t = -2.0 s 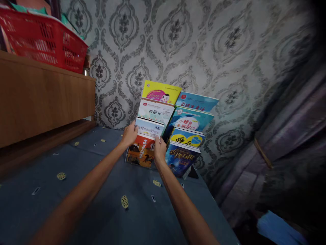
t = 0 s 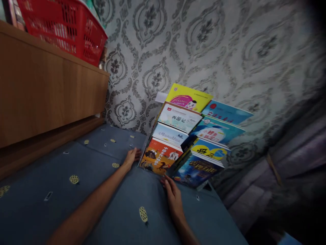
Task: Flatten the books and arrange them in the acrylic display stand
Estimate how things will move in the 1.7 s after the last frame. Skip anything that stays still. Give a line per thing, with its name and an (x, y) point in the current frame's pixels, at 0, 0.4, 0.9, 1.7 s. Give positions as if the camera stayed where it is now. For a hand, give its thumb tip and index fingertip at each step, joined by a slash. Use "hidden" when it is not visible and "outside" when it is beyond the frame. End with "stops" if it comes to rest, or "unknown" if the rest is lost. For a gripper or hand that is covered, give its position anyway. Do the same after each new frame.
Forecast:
left hand: (137, 146)/(141, 150) (139, 148)/(139, 153) (152, 124)/(152, 122) (166, 107)/(163, 102)
right hand: (165, 179)/(163, 175) (166, 182)/(163, 176) (183, 175)/(175, 168) (191, 141)/(185, 135)

